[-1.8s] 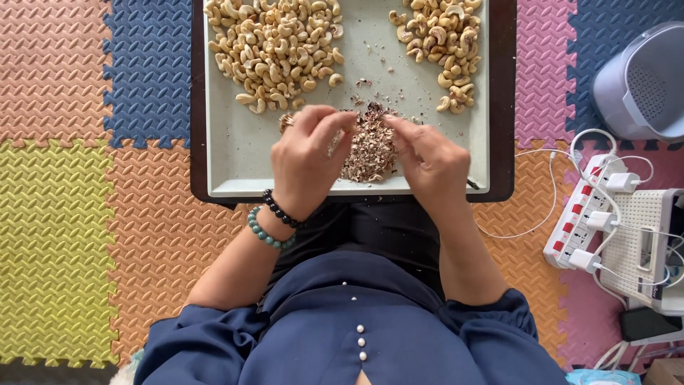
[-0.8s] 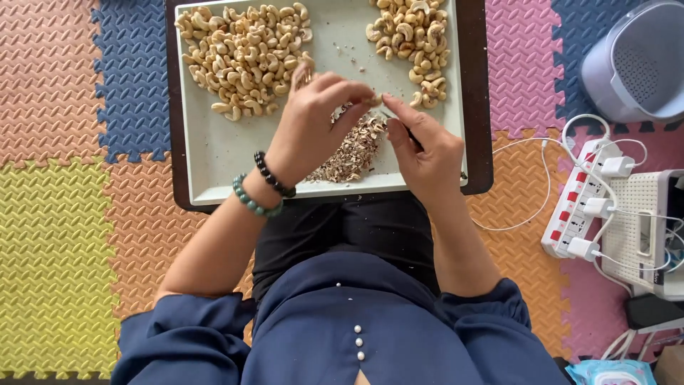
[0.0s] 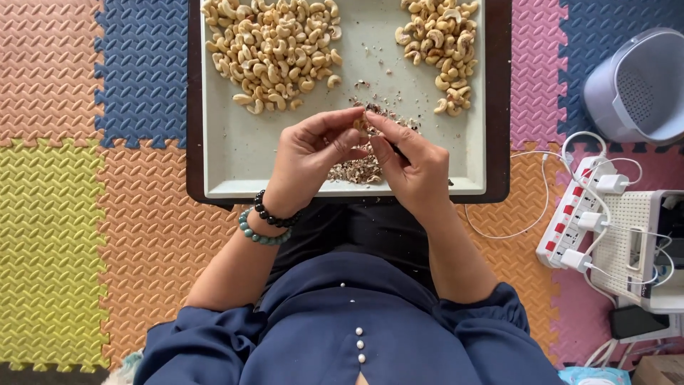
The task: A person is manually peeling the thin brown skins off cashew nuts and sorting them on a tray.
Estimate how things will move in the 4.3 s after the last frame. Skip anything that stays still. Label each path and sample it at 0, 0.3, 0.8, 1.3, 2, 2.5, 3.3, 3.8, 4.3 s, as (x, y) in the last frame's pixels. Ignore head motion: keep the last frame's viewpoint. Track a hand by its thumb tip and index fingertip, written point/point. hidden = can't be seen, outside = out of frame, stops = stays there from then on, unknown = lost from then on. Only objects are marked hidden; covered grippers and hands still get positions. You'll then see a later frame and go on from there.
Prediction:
left hand: (356, 131)/(359, 112) (353, 140)/(354, 117) (356, 141)/(355, 120) (358, 139)/(355, 119) (352, 142)/(351, 118) (353, 141)/(352, 116) (343, 135)/(347, 121) (355, 145)/(357, 123) (361, 140)/(357, 117)
right hand: (374, 138)/(371, 116) (369, 143)/(367, 121) (372, 135)/(362, 119) (369, 137)/(361, 119) (365, 142)/(357, 127) (364, 140)/(356, 127) (366, 144)/(359, 134) (365, 145)/(361, 124) (372, 133)/(360, 116)

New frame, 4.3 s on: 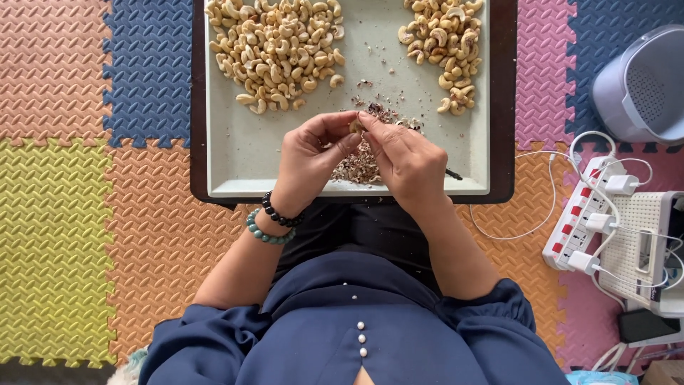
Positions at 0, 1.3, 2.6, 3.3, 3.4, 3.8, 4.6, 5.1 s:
small black-handled peeling knife: (404, 153) (394, 153) (386, 157) (389, 154) (384, 156) (388, 153) stops
left hand: (358, 137)/(354, 114) (353, 138)/(349, 116) (347, 143)/(346, 99) (343, 145)/(341, 94) (341, 145)/(338, 92) (340, 144)/(340, 93) (342, 126)/(344, 106) (349, 134)/(349, 113)
right hand: (369, 131)/(357, 113) (364, 132)/(351, 122) (357, 144)/(349, 127) (359, 142)/(353, 129) (357, 146)/(350, 129) (360, 138)/(351, 126) (354, 141)/(352, 129) (362, 138)/(359, 114)

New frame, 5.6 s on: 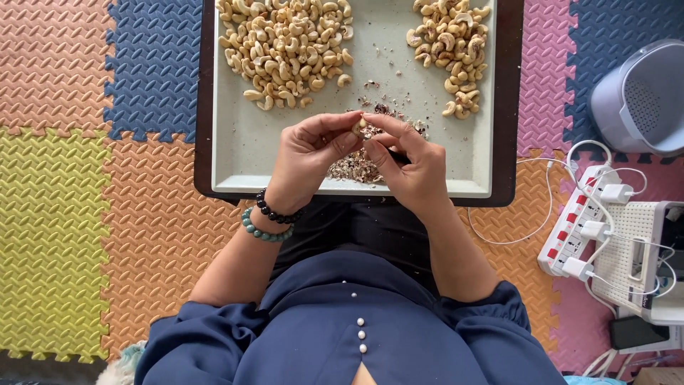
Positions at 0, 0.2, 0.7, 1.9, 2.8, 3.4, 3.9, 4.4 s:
small black-handled peeling knife: (398, 156) (397, 155) (393, 150) (397, 150) (404, 150) (396, 145) (433, 161) (445, 151)
left hand: (354, 136)/(354, 115) (356, 136)/(356, 117) (358, 138)/(358, 119) (349, 126)/(355, 115) (362, 135)/(355, 120) (352, 124)/(354, 115) (333, 55)/(335, 41) (404, 23)/(406, 27)
right hand: (366, 142)/(367, 118) (367, 141)/(366, 119) (370, 137)/(368, 117) (371, 132)/(369, 110) (369, 130)/(359, 112) (367, 124)/(365, 105) (410, 137)/(408, 121) (425, 132)/(425, 116)

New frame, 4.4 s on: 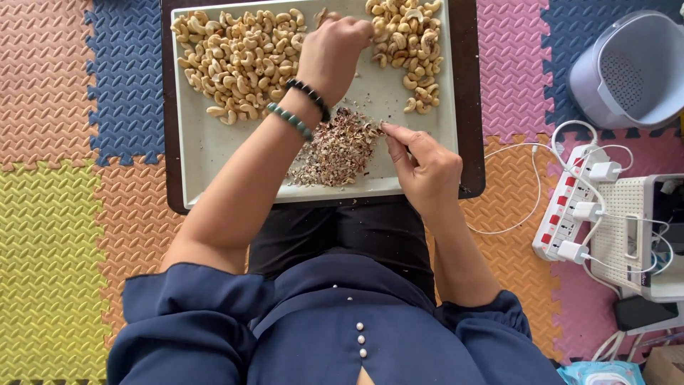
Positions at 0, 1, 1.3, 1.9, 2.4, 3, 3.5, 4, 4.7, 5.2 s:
small black-handled peeling knife: (411, 157) (375, 168) (373, 168) (370, 168) (379, 159) (370, 164) stops
left hand: (365, 36)/(368, 40) (335, 152)/(329, 126) (336, 152)/(332, 126) (334, 153)/(329, 130) (343, 148)/(334, 125) (333, 152)/(329, 129) (331, 149)/(329, 129) (337, 150)/(336, 133) stops
right hand: (390, 140)/(387, 125) (341, 154)/(339, 132) (339, 156)/(341, 134) (336, 155)/(337, 135) (342, 140)/(336, 129) (339, 153)/(335, 128) (338, 152)/(334, 133) (340, 146)/(336, 134) (338, 146)/(332, 135) (338, 152)/(333, 135)

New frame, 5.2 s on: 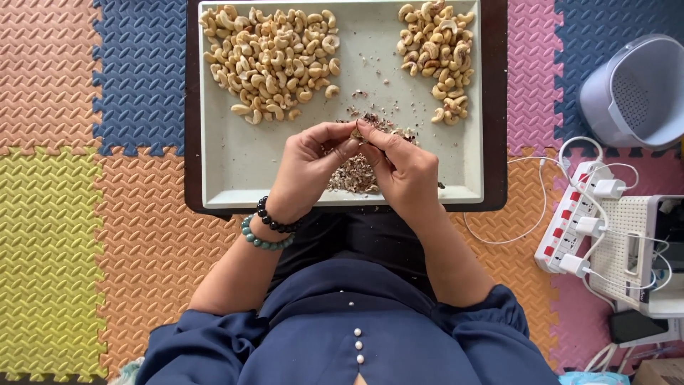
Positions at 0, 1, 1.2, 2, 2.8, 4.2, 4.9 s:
cashew nut: (356, 135) (345, 124) (350, 128) (351, 139) (350, 131) stops
left hand: (358, 143)/(358, 125) (333, 117)/(351, 111) (338, 123)/(349, 112) (343, 126)/(353, 124) (335, 123)/(346, 128) (354, 144)/(351, 119) (356, 150)/(349, 125)

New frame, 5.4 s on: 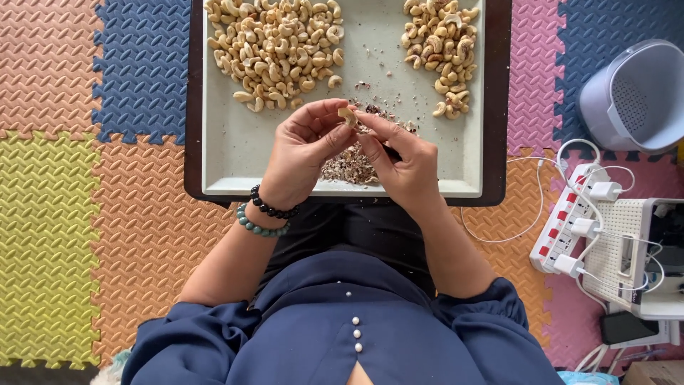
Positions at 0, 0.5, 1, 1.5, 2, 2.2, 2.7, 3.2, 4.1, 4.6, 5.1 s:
small black-handled peeling knife: (391, 153) (390, 155) (390, 158) (391, 155) (394, 156) (394, 155) (403, 154) (402, 156) (428, 158) (430, 150) (433, 149)
left hand: (347, 125)/(343, 101) (356, 140)/(346, 116) (354, 139)/(350, 115) (358, 141)/(353, 116) (352, 133)/(343, 111) (356, 135)/(347, 116) (360, 136)/(352, 111) (359, 135)/(352, 108) (305, 75)/(310, 67) (396, 21)/(389, 21) (382, 112)/(381, 88)
right hand: (360, 134)/(357, 113) (362, 137)/(357, 125) (365, 139)/(359, 127) (365, 138)/(360, 127) (364, 139)/(359, 121) (366, 133)/(360, 124) (371, 134)/(366, 124) (372, 135)/(365, 126) (407, 137)/(406, 123) (409, 132)/(411, 114) (408, 127)/(408, 104)

